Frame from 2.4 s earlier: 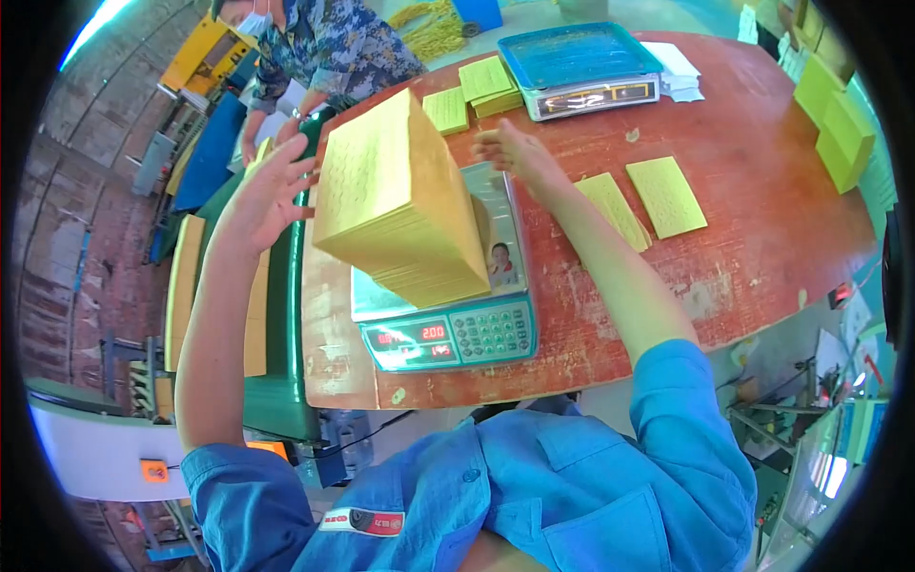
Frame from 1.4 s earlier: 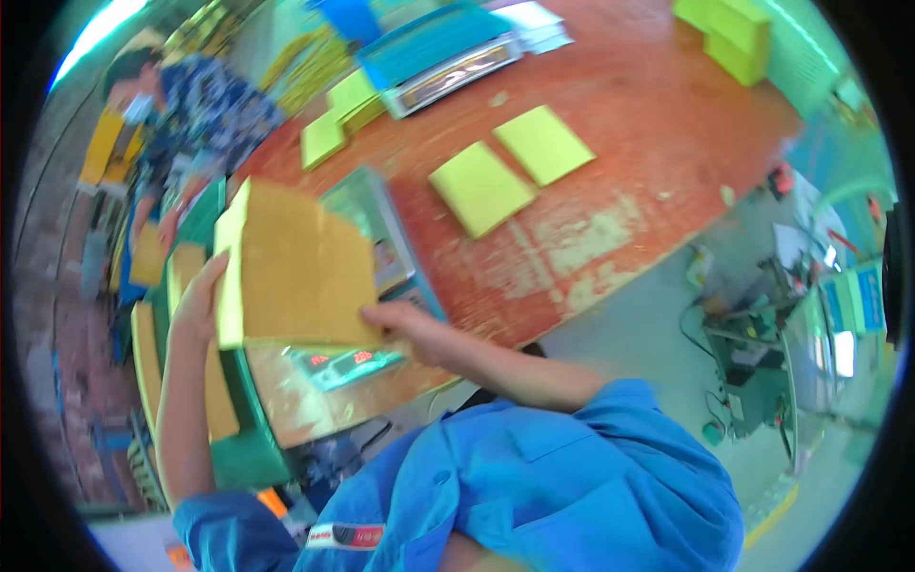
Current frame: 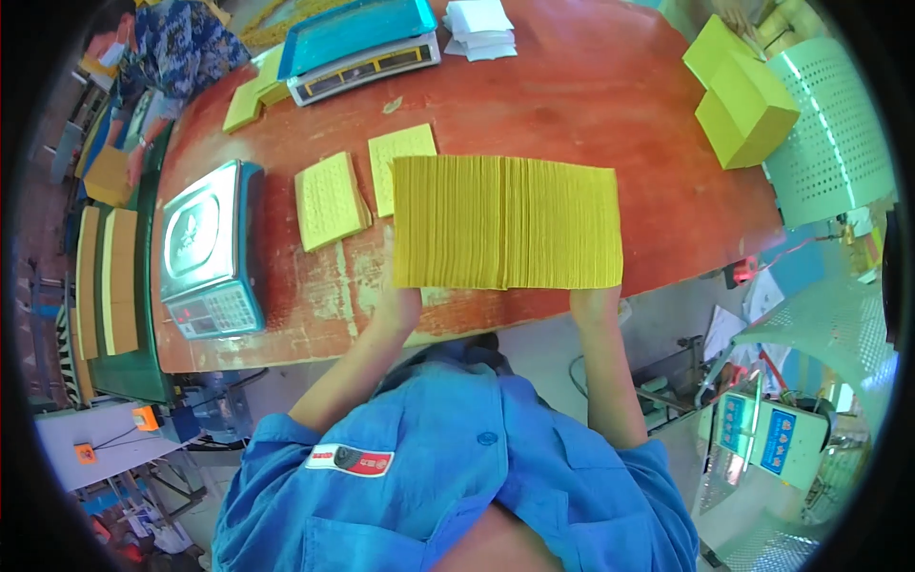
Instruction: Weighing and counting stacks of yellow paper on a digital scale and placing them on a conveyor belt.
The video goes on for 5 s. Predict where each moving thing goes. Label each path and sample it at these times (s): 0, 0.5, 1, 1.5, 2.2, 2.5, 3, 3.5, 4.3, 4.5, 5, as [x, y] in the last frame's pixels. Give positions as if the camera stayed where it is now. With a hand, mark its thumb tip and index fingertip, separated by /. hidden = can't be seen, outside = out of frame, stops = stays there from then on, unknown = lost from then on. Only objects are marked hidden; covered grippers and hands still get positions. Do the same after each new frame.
tall yellow paper stack: [506, 225] [518, 213] [561, 216] [548, 206] [549, 208] [548, 181] [561, 135] [648, 109] [712, 108] [714, 108] [721, 108]
left hand: [403, 237]/[413, 212] [405, 198]/[429, 180] [486, 211]/[479, 163] [444, 192]/[465, 184] [474, 208]/[476, 165] [478, 142]/[479, 140] [523, 88]/[526, 104] [656, 92]/[638, 115] [725, 76]/[700, 91] [700, 112]/[659, 102] [709, 167]/[680, 118]
right hand: [602, 241]/[586, 215] [630, 221]/[608, 201] [628, 238]/[618, 217] [621, 227]/[608, 203] [624, 249]/[613, 227] [641, 190]/[609, 188] [620, 145]/[592, 146] [684, 153]/[661, 152] [700, 174]/[710, 166] [730, 191]/[743, 187] [773, 164]/[780, 168]

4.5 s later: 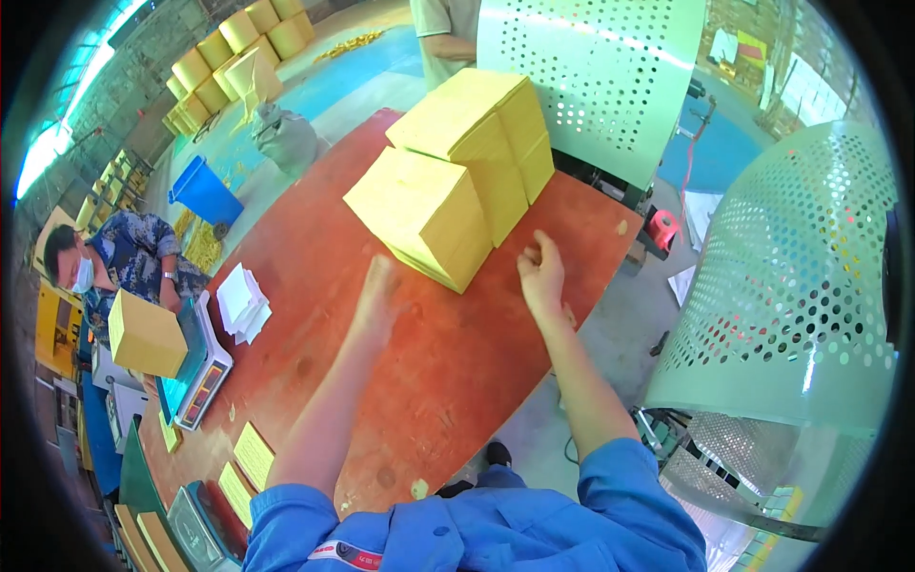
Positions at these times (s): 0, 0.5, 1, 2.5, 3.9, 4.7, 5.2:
tall yellow paper stack: [422, 217] [423, 214] [407, 199] [368, 199] stops
left hand: [388, 262]/[379, 264] [470, 272]/[407, 257] [452, 256]/[394, 237] outside outside stops
right hand: [521, 259]/[537, 235] [553, 169]/[571, 156] [520, 155]/[536, 146] [348, 399]/[339, 386] unknown

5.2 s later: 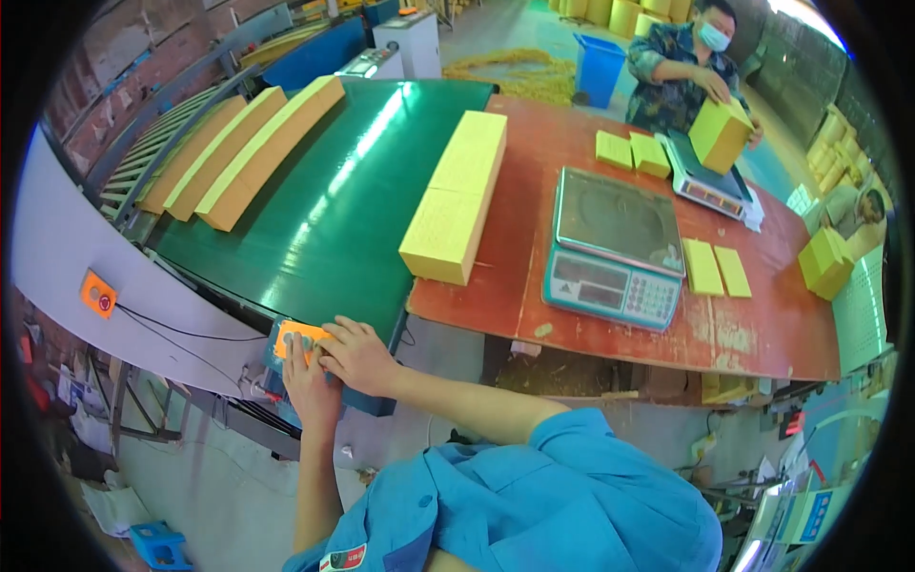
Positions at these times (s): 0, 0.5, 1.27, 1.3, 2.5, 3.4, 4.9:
yellow paper block: [440, 240] [440, 240] [447, 241] [450, 241] [643, 178] [635, 216] [635, 216]
yellow paper block: [465, 174] [465, 174] [465, 174] [465, 174] [465, 174] [488, 230] [645, 152]
left hand: [331, 372]/[319, 346] [325, 377]/[313, 351] [429, 217]/[409, 203] [434, 221]/[414, 208] [602, 195]/[614, 190] [484, 256]/[483, 204] [615, 119]/[612, 130]
right hand: [326, 361]/[324, 343] [321, 368]/[321, 350] [456, 378]/[446, 374] [464, 373]/[453, 370] [638, 201]/[650, 165] [562, 248]/[569, 203] [676, 158]/[653, 168]

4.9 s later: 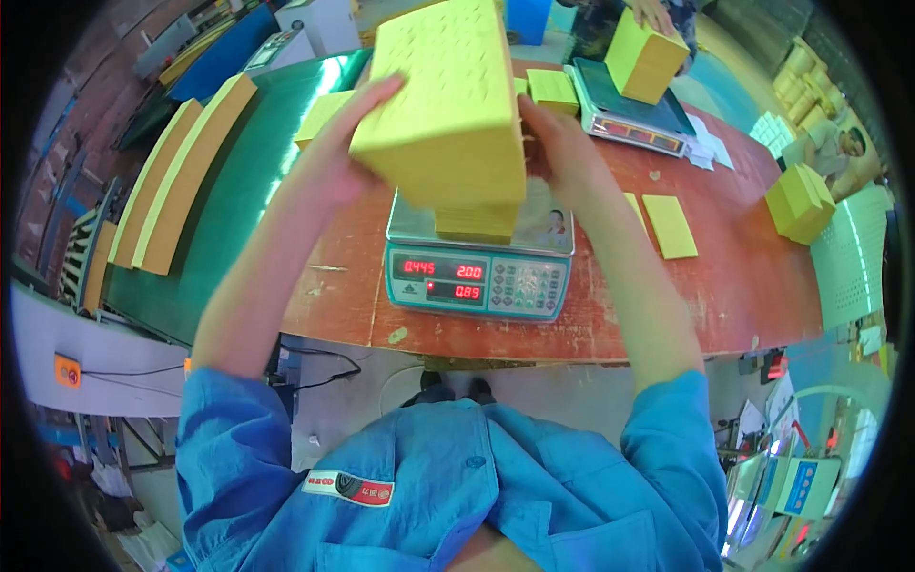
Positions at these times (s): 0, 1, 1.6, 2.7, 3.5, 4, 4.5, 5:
yellow paper block: [476, 219] [476, 219] [482, 207] [483, 197] stops
yellow paper block: [446, 107] [481, 110] stops
thin bundle of yellow sheets: [669, 226] [669, 226] [669, 226] [669, 226] [669, 226] [668, 227] [681, 355] [655, 248]
left hand: [387, 77]/[415, 85] [459, 73]/[458, 87] [445, 109]/[464, 115] [322, 299]/[309, 281] [628, 287]/[632, 282] [659, 262]/[660, 256] [650, 381]/[658, 372] [625, 259]/[624, 263]
right hand: [520, 99]/[495, 118] [536, 113]/[523, 131] [530, 115]/[511, 115] [615, 305]/[609, 296] [611, 307]/[609, 299] [660, 354]/[652, 345] [687, 378]/[680, 368] [686, 288]/[679, 268]

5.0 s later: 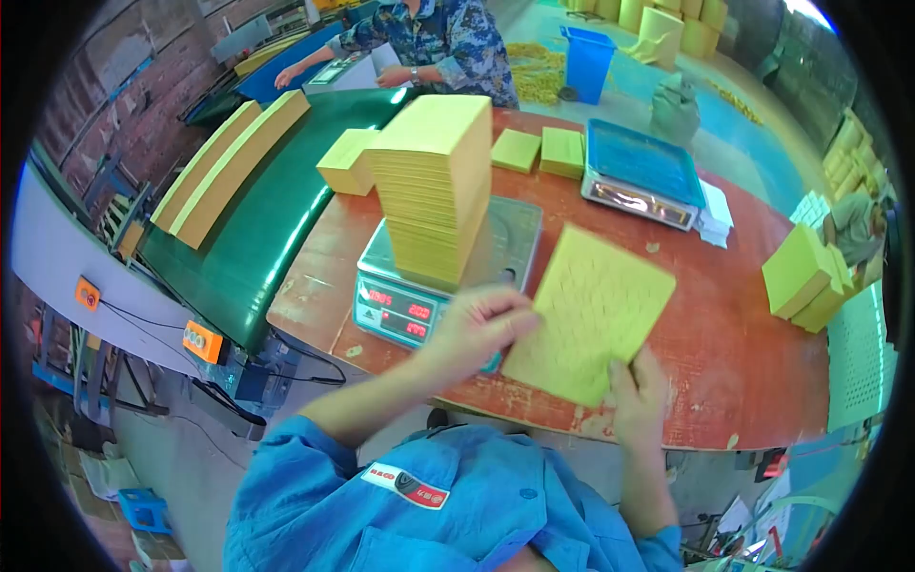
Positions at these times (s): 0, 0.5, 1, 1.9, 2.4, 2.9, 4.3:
yellow paper block: [436, 246] [436, 246] [436, 246] [436, 246] [436, 246] [436, 246] [424, 283]
yellow paper block: [430, 160] [430, 160] [430, 160] [430, 160] [430, 160] [430, 160] [410, 207]
thin bundle of yellow sheets: [589, 315] [456, 105] [467, 121] [457, 121] hidden hidden hidden
left hand: [534, 319]/[535, 323] [410, 98]/[404, 109] [421, 115]/[412, 125] [322, 196]/[330, 211] [299, 241]/[307, 253] [307, 199]/[318, 211] [373, 152]/[399, 170]
right hand: [616, 363]/[614, 340] [471, 104]/[495, 90] [480, 121]/[499, 108] [576, 244]/[573, 236] [583, 308]/[577, 299] [580, 295]/[572, 287] [435, 304]/[420, 301]

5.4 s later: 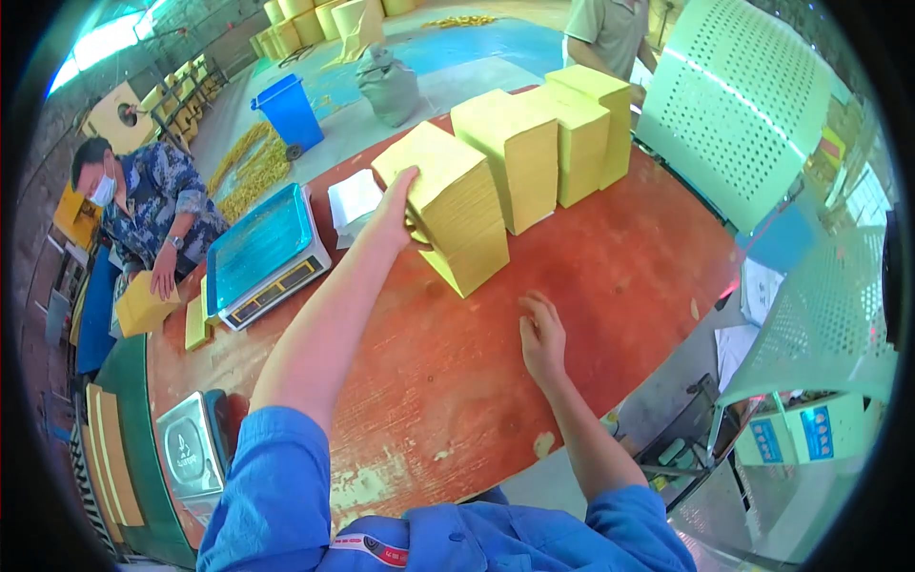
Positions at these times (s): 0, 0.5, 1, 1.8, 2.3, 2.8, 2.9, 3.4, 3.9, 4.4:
yellow paper block: [466, 255] [472, 230] stops
yellow paper block: [440, 186] [398, 193] [341, 266] stops
left hand: [415, 168]/[414, 188] [378, 222]/[385, 194] [184, 570]/[179, 569] outside stops
right hand: [523, 319]/[523, 303] [541, 302]/[534, 296] [264, 487]/[254, 485] [241, 549]/[238, 551] [273, 548]/[268, 551] [280, 534]/[276, 536] stops

